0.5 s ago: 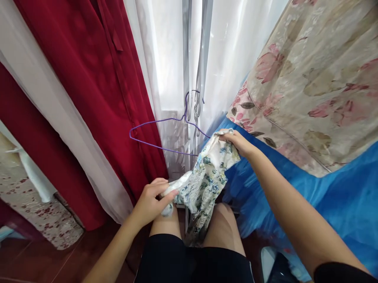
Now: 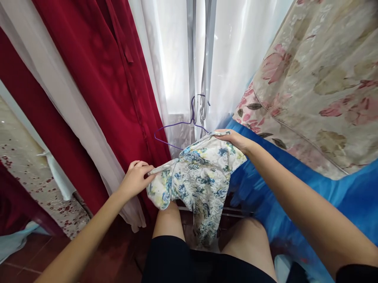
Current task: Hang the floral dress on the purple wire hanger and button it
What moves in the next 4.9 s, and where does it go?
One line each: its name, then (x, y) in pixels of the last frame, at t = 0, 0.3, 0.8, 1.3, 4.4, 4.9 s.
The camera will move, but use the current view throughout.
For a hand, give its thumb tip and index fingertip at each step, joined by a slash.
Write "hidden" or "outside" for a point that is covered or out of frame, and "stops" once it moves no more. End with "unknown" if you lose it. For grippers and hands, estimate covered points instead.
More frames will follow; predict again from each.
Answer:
white dress with blue floral print: (201, 179) (195, 171) (199, 173) (202, 177) (191, 183) (195, 196)
purple wire hanger: (190, 127) (190, 127) (190, 127) (190, 127) hidden (203, 127)
left hand: (157, 173)/(156, 173) (149, 141)/(151, 139) (162, 130)/(162, 137) (163, 138)/(164, 142) unknown
right hand: (214, 138)/(212, 136) (215, 136)/(212, 136) (239, 147)/(231, 154) (257, 161)/(254, 170) (235, 127)/(241, 135) (243, 153)/(243, 147)

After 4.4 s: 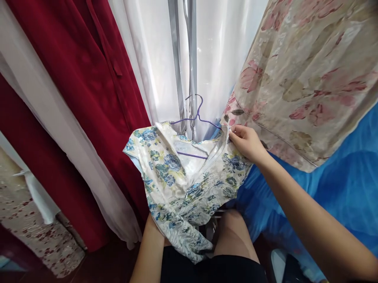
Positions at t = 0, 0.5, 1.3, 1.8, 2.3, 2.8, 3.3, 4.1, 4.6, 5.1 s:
white dress with blue floral print: (186, 189) (191, 201) (193, 187) (193, 178) (193, 184) (193, 176) (200, 185) (196, 175) (218, 190) (217, 216)
right hand: (222, 133)/(228, 139) (231, 156)/(231, 151) (211, 202)/(214, 214) (218, 184)/(218, 189) (211, 206)/(213, 215) (211, 147)/(212, 152) (205, 152)/(204, 158) (202, 169)/(202, 174) (246, 198)/(244, 204) unknown

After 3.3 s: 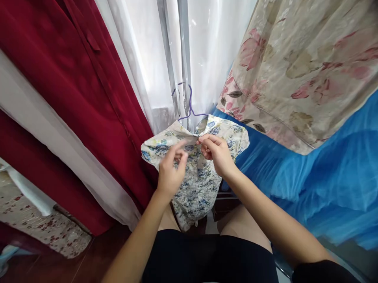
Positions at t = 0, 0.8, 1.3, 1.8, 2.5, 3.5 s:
white dress with blue floral print: (195, 173) (191, 163) (214, 176) (212, 202) (213, 218) (184, 172)
left hand: (186, 157)/(189, 147) (132, 134)/(133, 137) (179, 177)/(179, 178) (214, 190)/(217, 191) (189, 220)/(181, 222) (156, 144)/(156, 145)
right hand: (200, 139)/(199, 145) (197, 156)/(197, 162) (241, 183)/(239, 188) unknown

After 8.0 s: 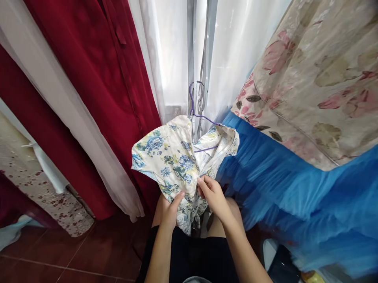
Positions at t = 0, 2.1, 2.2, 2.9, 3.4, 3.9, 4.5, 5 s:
white dress with blue floral print: (180, 165) (196, 176) (195, 180) (233, 206) (197, 178) (189, 166) (202, 164) (149, 212)
purple wire hanger: (196, 119) (196, 119) (196, 119) (196, 119) (196, 119) (196, 119) (196, 119) (138, 154)
left hand: (181, 190)/(176, 180) (152, 155)/(151, 163) unknown
right hand: (198, 178)/(201, 191) (197, 169)/(202, 173) (199, 178)/(203, 181) (243, 163)/(239, 168) (213, 126)/(213, 136) (217, 130)/(216, 136) (247, 122)/(244, 132) (202, 163)/(192, 150)

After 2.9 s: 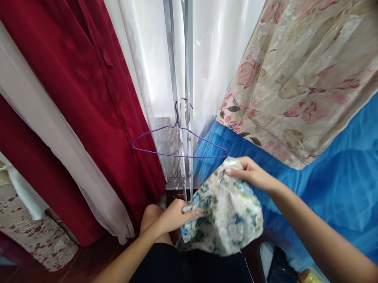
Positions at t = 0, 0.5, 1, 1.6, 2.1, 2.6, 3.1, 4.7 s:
white dress with blue floral print: (223, 214) (188, 189) (179, 177) (191, 175) (140, 230) (194, 198) (190, 193) (185, 175)
purple wire hanger: (178, 136) (178, 136) (178, 136) (178, 136) (128, 170) (212, 131) (189, 130) (193, 134)
left hand: (198, 213)/(189, 219) (150, 179)/(144, 189) (140, 135)/(144, 136) (159, 139)/(158, 138) (151, 141)/(155, 159) unknown
right hand: (227, 171)/(225, 175) (199, 138)/(201, 146) (203, 141)/(203, 146) (228, 132)/(228, 140) (189, 174)/(180, 162) (254, 157)/(253, 163) (240, 141)/(238, 148) (198, 142)/(199, 149)

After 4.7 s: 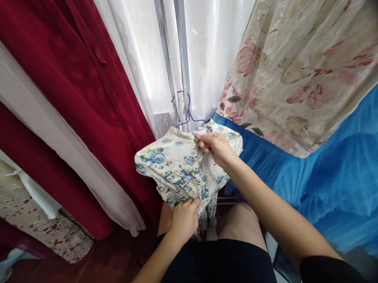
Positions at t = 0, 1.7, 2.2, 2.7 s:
white dress with blue floral print: (186, 169) (226, 180) (223, 230) (188, 185)
left hand: (196, 209)/(201, 206) (218, 180)/(220, 182) (205, 243)/(199, 234) (148, 164)/(144, 160)

